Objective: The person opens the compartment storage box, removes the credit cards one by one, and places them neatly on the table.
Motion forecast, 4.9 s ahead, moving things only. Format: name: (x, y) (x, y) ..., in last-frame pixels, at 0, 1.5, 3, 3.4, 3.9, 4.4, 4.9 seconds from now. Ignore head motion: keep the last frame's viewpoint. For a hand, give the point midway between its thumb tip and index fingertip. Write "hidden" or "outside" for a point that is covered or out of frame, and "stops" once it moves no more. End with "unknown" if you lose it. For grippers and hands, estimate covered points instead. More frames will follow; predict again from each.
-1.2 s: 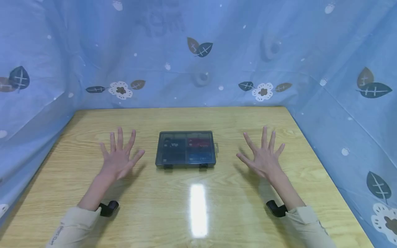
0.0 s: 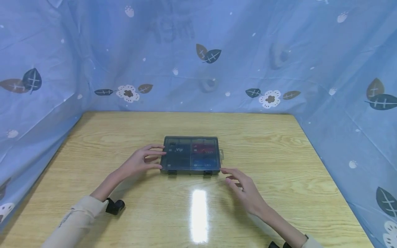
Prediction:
right hand: (224, 176) (205, 174) (205, 176) (203, 181) (192, 184) (173, 174) (167, 173)

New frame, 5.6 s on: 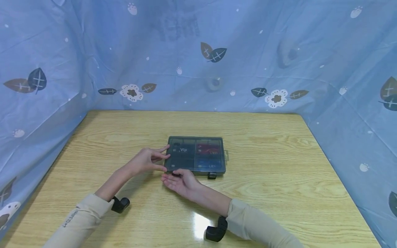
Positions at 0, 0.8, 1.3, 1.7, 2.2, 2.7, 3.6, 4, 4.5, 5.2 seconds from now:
translucent gray compartment storage box: (195, 155) (195, 155) (195, 155) (195, 155) (195, 154) (195, 154) (195, 150) (195, 145) stops
left hand: (168, 165) (168, 165) (168, 165) (169, 165) (168, 165) (167, 156) (167, 168) stops
right hand: (170, 175) (174, 178) (193, 185) (220, 173) (220, 166) (222, 158) (223, 123) (222, 113) (221, 112) (218, 118)

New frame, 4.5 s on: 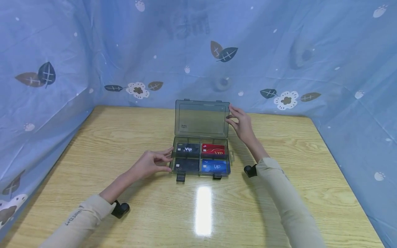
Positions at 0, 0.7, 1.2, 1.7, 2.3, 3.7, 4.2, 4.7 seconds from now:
right hand: (228, 113) (225, 118) (224, 122) (224, 124) (224, 124) (234, 139) (233, 157) (233, 168)

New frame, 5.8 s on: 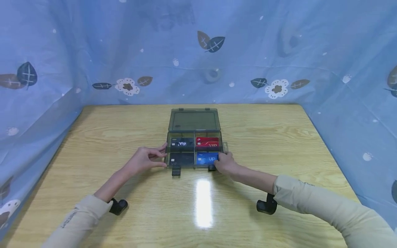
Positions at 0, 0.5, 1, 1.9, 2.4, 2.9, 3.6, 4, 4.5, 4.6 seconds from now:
blue VIP card: (208, 158) (207, 159) (207, 158) (207, 157) (209, 155) (213, 153) (227, 149) (241, 146) (248, 145) (248, 144)
right hand: (218, 159) (217, 159) (217, 157) (210, 154) (214, 155) (220, 152) (235, 148) (247, 145) (256, 144) (256, 144)

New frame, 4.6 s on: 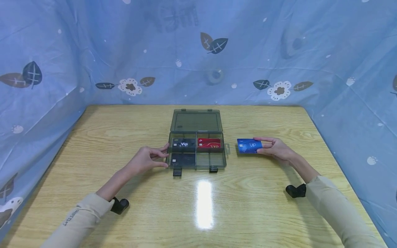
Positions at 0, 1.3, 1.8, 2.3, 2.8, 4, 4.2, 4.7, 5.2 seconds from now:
blue VIP card: (250, 145) (248, 128) (248, 125) stops
right hand: (257, 145) (257, 128) (254, 125) (254, 124) (253, 124) (251, 124) (251, 124) (253, 123) (263, 118)

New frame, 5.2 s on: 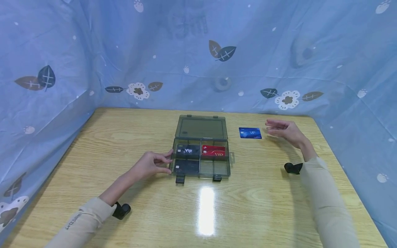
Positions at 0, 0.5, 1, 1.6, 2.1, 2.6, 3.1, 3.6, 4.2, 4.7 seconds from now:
right hand: (270, 127) (267, 134) (259, 143) (251, 154) (242, 161) (237, 156) (229, 154) (225, 152) stops

